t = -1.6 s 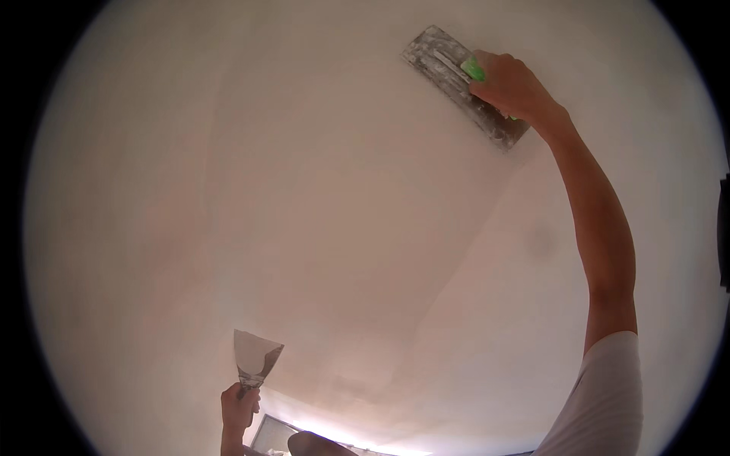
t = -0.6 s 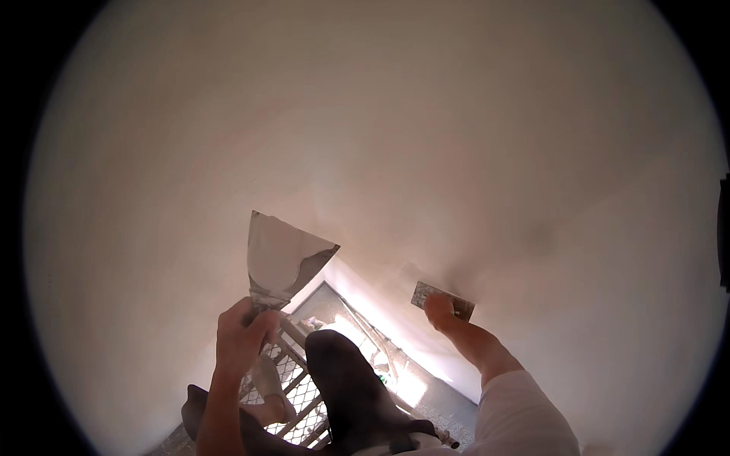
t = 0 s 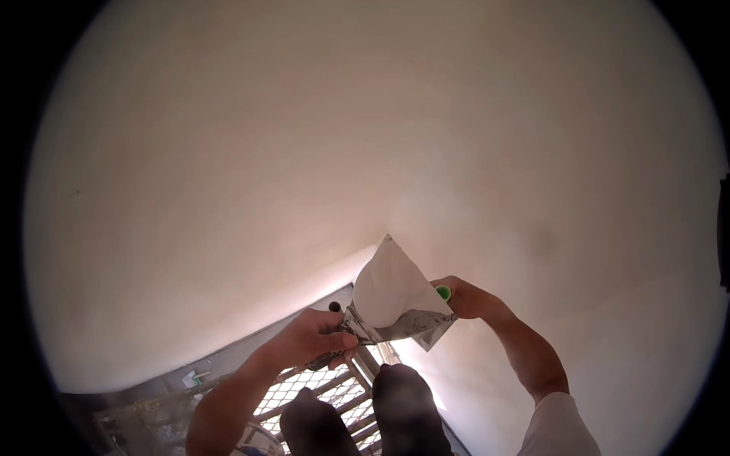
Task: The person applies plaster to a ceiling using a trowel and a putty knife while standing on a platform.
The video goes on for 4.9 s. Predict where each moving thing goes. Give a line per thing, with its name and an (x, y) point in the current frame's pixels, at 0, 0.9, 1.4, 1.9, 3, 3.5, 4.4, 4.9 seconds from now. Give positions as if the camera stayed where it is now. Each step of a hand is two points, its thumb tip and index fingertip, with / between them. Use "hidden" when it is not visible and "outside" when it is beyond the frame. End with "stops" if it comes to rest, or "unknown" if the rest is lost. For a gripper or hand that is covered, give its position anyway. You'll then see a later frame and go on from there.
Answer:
green-handled plastering trowel: (435, 319) (379, 287) (402, 300) (439, 301) (379, 399) (332, 351) (443, 331) (686, 249)
metal putty knife: (386, 303) outside outside (234, 455) (387, 409) (199, 300) (145, 319) (144, 326)
left hand: (356, 340)/(351, 351) outside outside outside (317, 436)/(337, 420) (181, 327)/(183, 311) (134, 365)/(132, 372) (141, 366)/(140, 364)
right hand: (433, 299)/(426, 287) (386, 295)/(386, 286) (414, 305)/(413, 296) (448, 307)/(448, 299) (352, 403)/(326, 398) (341, 358)/(323, 344) (427, 333)/(444, 324) (688, 236)/(675, 217)

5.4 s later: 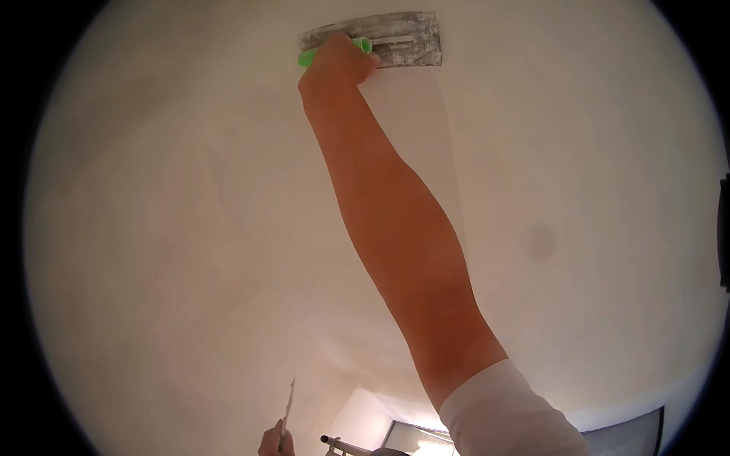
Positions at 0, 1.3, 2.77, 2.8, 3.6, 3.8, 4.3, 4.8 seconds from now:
green-handled plastering trowel: (371, 41) (468, 420) outside outside (464, 434) (479, 417) (566, 136) (485, 25)
metal putty knife: (287, 408) outside outside outside outside outside outside outside
left hand: (286, 419)/(281, 408) outside outside outside outside outside outside outside
right hand: (330, 22)/(345, 24) (460, 428)/(461, 424) outside outside (454, 441)/(463, 432) (458, 428)/(466, 416) (482, 113)/(483, 117) unknown

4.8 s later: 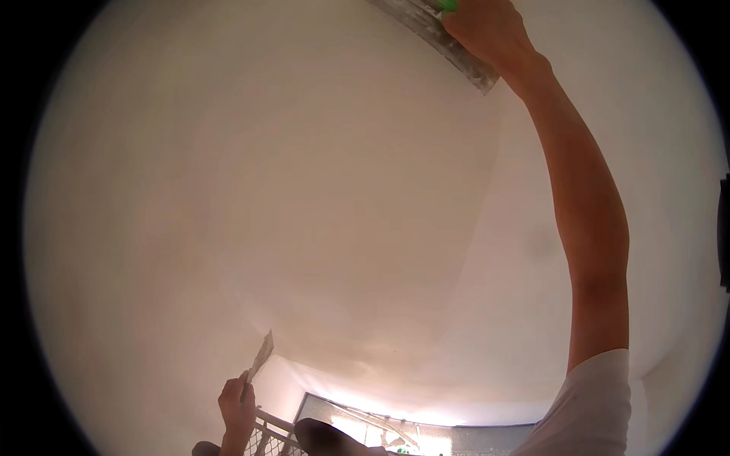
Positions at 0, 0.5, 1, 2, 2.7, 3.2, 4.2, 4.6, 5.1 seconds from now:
green-handled plastering trowel: (439, 28) (390, 242) (413, 354) (368, 391) (409, 357) (411, 291) (447, 75) (417, 149) (425, 322)
metal putty knife: (260, 358) (266, 359) (250, 377) (359, 375) (248, 385) (249, 367) (272, 324) (301, 304) (278, 331)
left hand: (249, 388)/(246, 375) (252, 387)/(251, 373) (242, 404)/(238, 392) (328, 385)/(338, 372) (231, 399)/(233, 390) (232, 387)/(234, 375) (259, 347)/(260, 335) (293, 329)/(292, 327) (273, 354)/(271, 357)
right hand: (452, 12)/(464, 13) (399, 251)/(400, 245) (409, 359)/(410, 356) (370, 390)/(358, 386) (400, 363)/(406, 357) (397, 298)/(401, 293) (461, 61)/(467, 61) (441, 152)/(438, 148) (423, 326)/(424, 324)

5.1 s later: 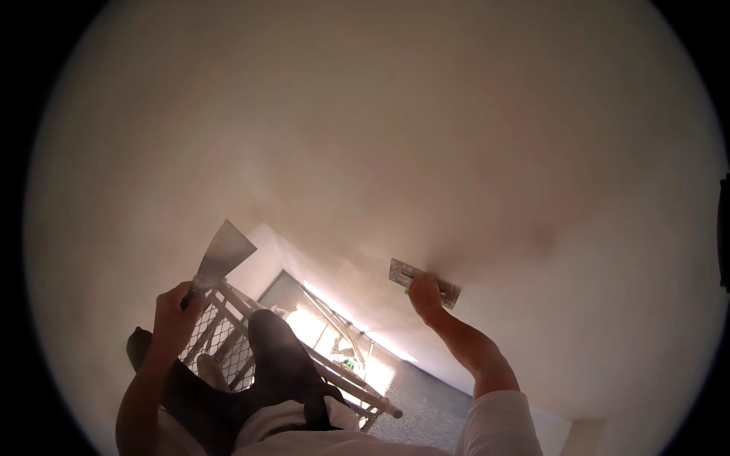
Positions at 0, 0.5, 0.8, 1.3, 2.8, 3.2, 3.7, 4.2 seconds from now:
green-handled plastering trowel: (424, 284) (399, 272) (367, 332) (354, 325) (657, 197) hidden hidden (409, 283)
metal putty knife: (219, 259) (313, 319) (307, 272) (299, 283) (194, 280) (216, 277) (211, 270) (218, 265)
left hand: (202, 296)/(201, 297) (281, 349)/(278, 366) (281, 317)/(281, 330) (261, 287)/(274, 275) (173, 301)/(176, 288) (184, 300)/(189, 285) (190, 299)/(188, 302) (195, 291)/(194, 293)
right hand: (420, 288)/(423, 285) (404, 280)/(401, 275) (368, 328)/(368, 323) (366, 329)/(354, 314) (654, 166)/(636, 157) unknown

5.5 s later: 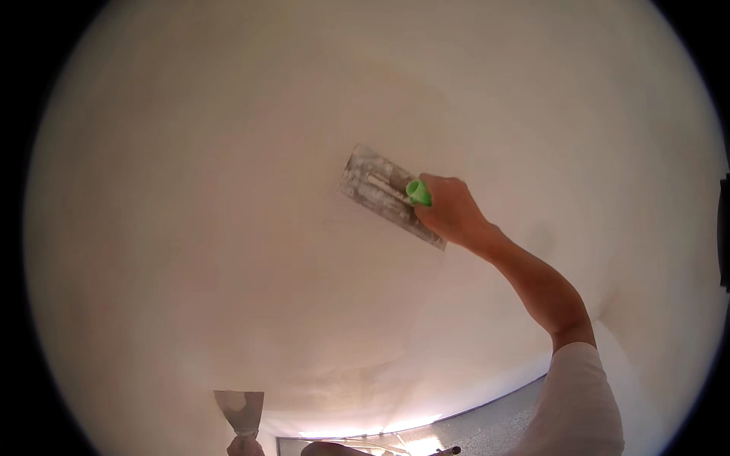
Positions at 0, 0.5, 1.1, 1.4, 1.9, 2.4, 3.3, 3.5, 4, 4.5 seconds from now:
green-handled plastering trowel: (398, 197) (460, 191) (403, 377) (357, 374) (389, 156) (415, 55) (367, 382) (285, 345) (335, 380) (324, 340)
metal putty knife: (241, 414) (262, 445) (263, 452) (316, 421) (241, 388) (227, 394) (254, 410) (260, 409) (156, 400) (182, 427)
left hand: (249, 443)/(256, 449) outside outside (316, 452)/outside (249, 407)/(258, 412) (245, 425)/(254, 431) (256, 447)/(263, 451) (254, 438)/(262, 449) (167, 425)/(172, 427) outside
right hand: (426, 205)/(427, 199) (492, 194)/(492, 186) (405, 385)/(403, 379) (367, 372)/(365, 371) (404, 138)/(408, 138) (432, 55)/(437, 50) (369, 379)/(370, 376) (290, 351)/(285, 350) (332, 384)/(337, 379) (310, 353)/(318, 346)

